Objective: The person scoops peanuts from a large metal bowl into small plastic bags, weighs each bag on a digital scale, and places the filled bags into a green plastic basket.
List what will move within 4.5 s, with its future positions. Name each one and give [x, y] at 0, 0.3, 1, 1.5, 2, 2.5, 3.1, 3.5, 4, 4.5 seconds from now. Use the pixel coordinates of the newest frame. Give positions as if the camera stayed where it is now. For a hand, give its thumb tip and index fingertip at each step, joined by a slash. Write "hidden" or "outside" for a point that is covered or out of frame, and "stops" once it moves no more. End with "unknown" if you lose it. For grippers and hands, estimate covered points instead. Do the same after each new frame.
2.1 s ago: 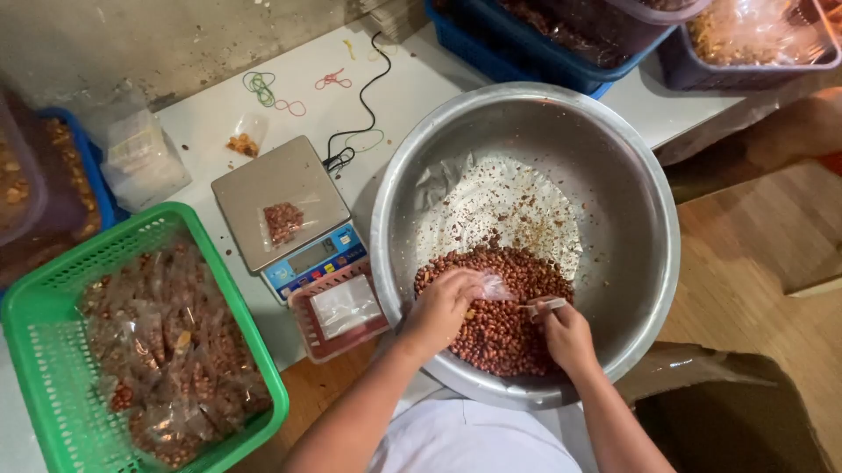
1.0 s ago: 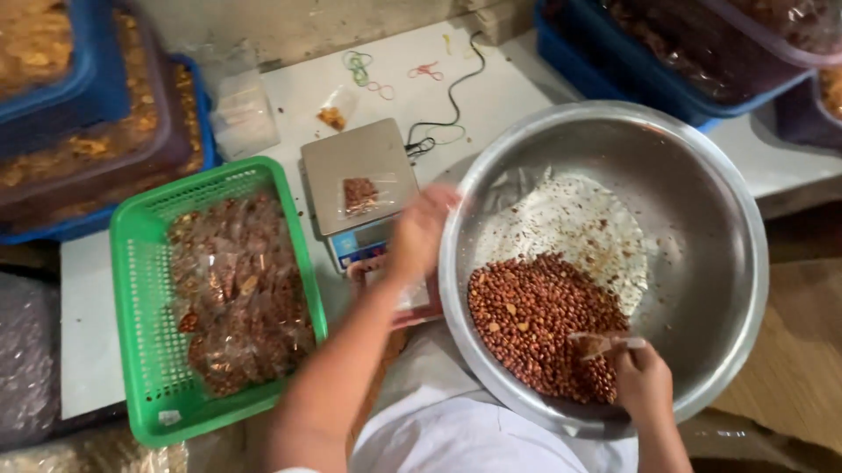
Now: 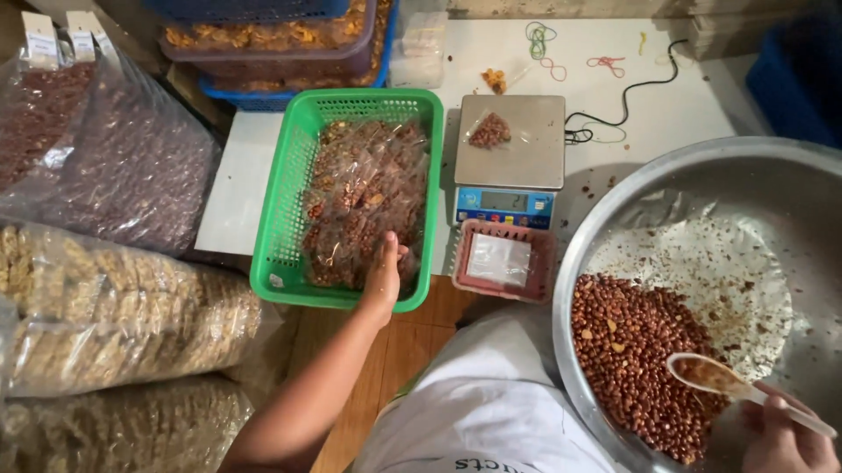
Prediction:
white plastic spoon: [739, 389] [789, 438] [720, 371] [692, 361] [774, 354] [747, 363] [733, 381] [758, 403] [748, 418] [746, 422]
small clear peanut bag: [492, 131] [492, 131] [492, 131] [492, 131] [492, 131] [492, 131] [529, 125] [658, 316] [640, 368] [575, 132]
small clear peanut bag: hidden hidden [518, 251] [625, 316] [659, 341] [646, 340] [519, 142] [502, 156] stops
left hand: [389, 236]/[405, 248] [481, 260]/[477, 239] [520, 223]/[528, 230] [648, 335]/[648, 319] [666, 373]/[670, 346] [667, 326]/[683, 331] [545, 129]/[540, 108] [656, 279]/[663, 301] [644, 332]/[659, 359] [584, 123]/[590, 131]
right hand: [776, 395]/[766, 387] [825, 462]/[815, 437] [752, 370]/[729, 377] [690, 374]/[676, 360] [815, 387]/[790, 373] [772, 396]/[760, 381] [766, 395]/[746, 383] [796, 420]/[774, 406] [784, 434]/[764, 420] [781, 437]/[762, 425]

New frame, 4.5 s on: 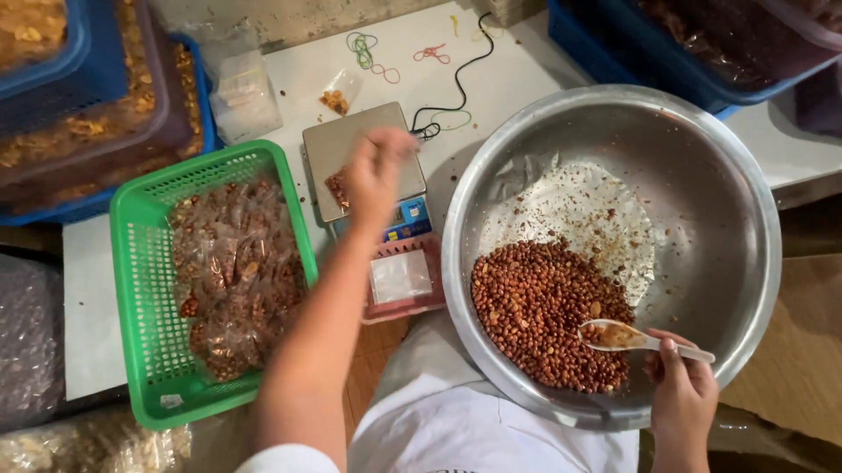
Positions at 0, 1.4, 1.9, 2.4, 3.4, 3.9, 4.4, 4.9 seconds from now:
white plastic spoon: [639, 340] [651, 311] [608, 335] [618, 337] [621, 340] [604, 318] [645, 289] [663, 298]
small clear peanut bag: [391, 147] [347, 150] [340, 147] [260, 274] hidden hidden hidden hidden
small clear peanut bag: [338, 188] [559, 333] [358, 178] stops
small clear peanut bag: hidden hidden hidden hidden hidden [405, 274] [533, 308] [534, 291]
left hand: [393, 137]/[405, 141] [560, 343]/[579, 322] [361, 188]/[365, 160] [284, 277]/[270, 268] [377, 299]/[373, 299] [402, 305]/[406, 258] [550, 328]/[548, 309] [537, 285]/[553, 284]
right hand: [667, 343]/[652, 338] [677, 320]/[668, 309] [630, 336]/[620, 330] [640, 330]/[634, 326] [622, 341]/[622, 346] [628, 311]/[617, 318] [677, 291]/[660, 286] [698, 325]/[681, 300]

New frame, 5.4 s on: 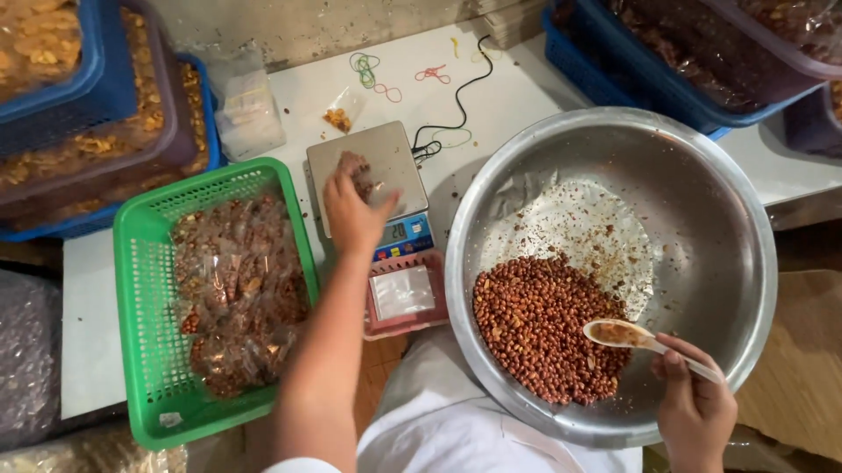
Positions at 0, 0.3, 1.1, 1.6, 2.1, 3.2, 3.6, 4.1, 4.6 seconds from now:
white plastic spoon: [647, 343] [652, 344] [650, 359] [608, 352] [620, 346] [604, 338] [612, 317] [590, 328] [615, 313]
small clear peanut bag: [372, 200] [397, 217] [541, 339] [356, 191] [282, 332] hidden hidden hidden hidden
small clear peanut bag: [360, 175] [351, 167] [351, 167] [351, 168] [276, 322] hidden hidden hidden hidden
small clear peanut bag: hidden hidden hidden hidden hidden [408, 290] [461, 280] [533, 311] [564, 322]
left hand: [400, 190]/[350, 167] [374, 204]/[371, 206] [547, 314]/[557, 317] [369, 191]/[371, 161] [291, 322]/[286, 312] [397, 308]/[410, 285] [468, 281]/[468, 277] [543, 321]/[534, 311] [563, 346]/[560, 322]
right hand: [671, 355]/[665, 340] [676, 356]/[669, 342] [669, 369]/[659, 356] [629, 351]/[617, 345] [641, 339]/[634, 336] [617, 330]/[602, 332] [636, 313]/[623, 312] [595, 324]/[580, 324] [635, 330]/[612, 319]

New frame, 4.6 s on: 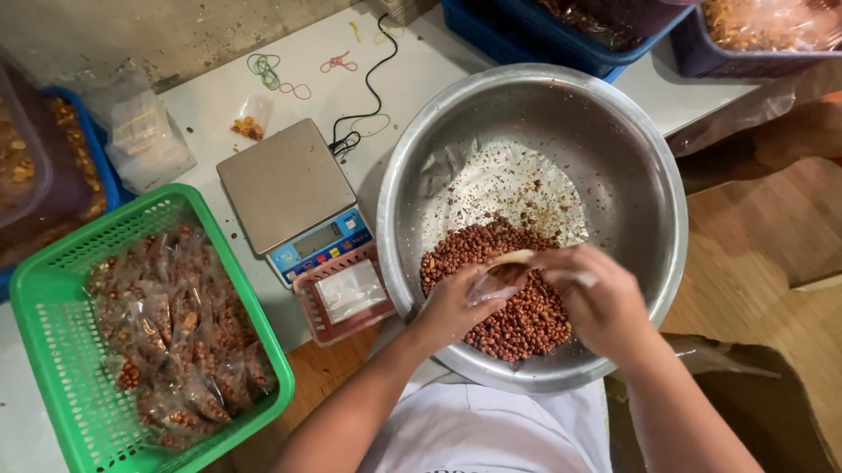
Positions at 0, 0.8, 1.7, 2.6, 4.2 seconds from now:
white plastic spoon: [537, 265] [521, 285] [520, 259] [596, 263] [608, 274]
small clear peanut bag: [493, 285] [299, 200] [280, 190] [280, 190] [290, 186]
small clear peanut bag: hidden hidden [401, 271] [323, 217] [283, 199]
left hand: [502, 307]/[497, 285] [322, 204]/[301, 175] [409, 269]/[406, 260] [335, 210]/[337, 200] [295, 173]/[303, 173]
right hand: [557, 277]/[535, 272] [530, 287]/[518, 285] [541, 254]/[531, 254] [621, 269]/[614, 259] [632, 273]/[618, 273]

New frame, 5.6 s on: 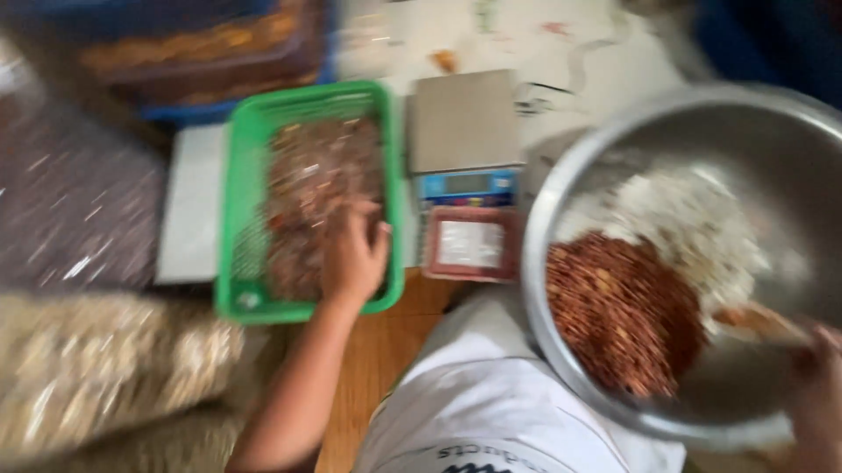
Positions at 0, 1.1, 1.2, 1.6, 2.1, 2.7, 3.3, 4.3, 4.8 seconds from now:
white plastic spoon: [776, 328] [750, 290] [718, 294] [678, 267] [646, 316] [686, 302] [715, 296] [784, 336] [781, 346]
small clear peanut bag: hidden [621, 291] [630, 300] [621, 229] [484, 137] [484, 137] [484, 137] [467, 130] [364, 132]
small clear peanut bag: hidden hidden hidden hidden hidden [479, 212] [636, 304] [471, 142] [456, 116]
left hand: [385, 224]/[374, 206] [626, 315]/[623, 301] [627, 327]/[620, 308] [627, 215]/[633, 230] [484, 226]/[491, 220] [477, 194]/[488, 204] [639, 325]/[642, 303] [481, 142]/[481, 143] [389, 121]/[366, 115]
right hand: [809, 330]/[804, 335] [788, 297]/[767, 286] [751, 310]/[725, 289] [688, 281]/[678, 274] [666, 318]/[652, 312] [715, 301]/[698, 295] [756, 322]/[717, 298] [825, 342]/[813, 332] [822, 351]/[808, 340]

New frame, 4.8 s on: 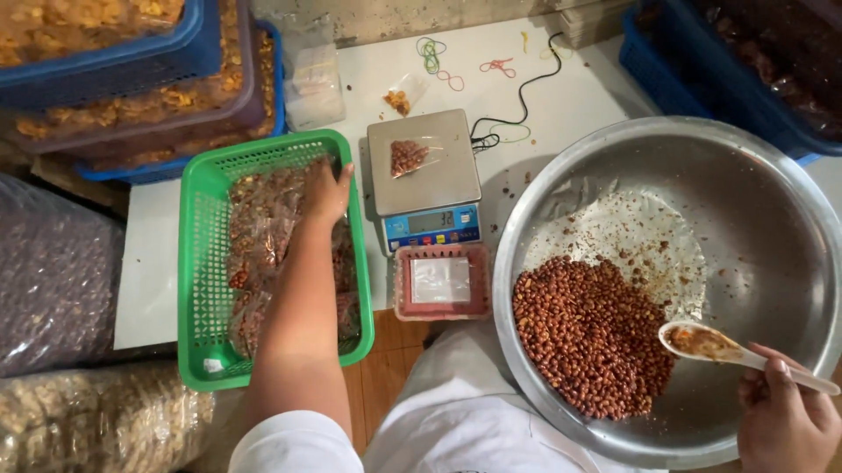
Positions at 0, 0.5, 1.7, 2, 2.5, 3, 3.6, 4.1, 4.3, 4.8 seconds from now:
white plastic spoon: [739, 356] [631, 367] [686, 319] [696, 322] [703, 323] [674, 345] [649, 346] [686, 346] [701, 328] [642, 343]
small clear peanut bag: hidden [443, 274] [592, 346] [587, 332] [595, 338] [596, 344] [592, 338] [601, 346] [605, 341] [414, 167]
left hand: [349, 163]/[326, 158] [428, 290]/[447, 275] [598, 337]/[604, 353] [589, 329]/[602, 338] [602, 351]/[601, 352] [606, 370]/[603, 331] [591, 368]/[603, 341] [602, 378]/[606, 337] [616, 365]/[620, 347] [424, 188]/[425, 156]
right hand: [775, 359]/[762, 349] [635, 362]/[617, 360] [722, 316]/[706, 317] [733, 320]/[705, 313] [741, 319]/[713, 314] [710, 382]/[678, 348] [662, 346]/[649, 356] [706, 374]/[687, 354] [732, 344]/[720, 328] [665, 341]/[648, 338]

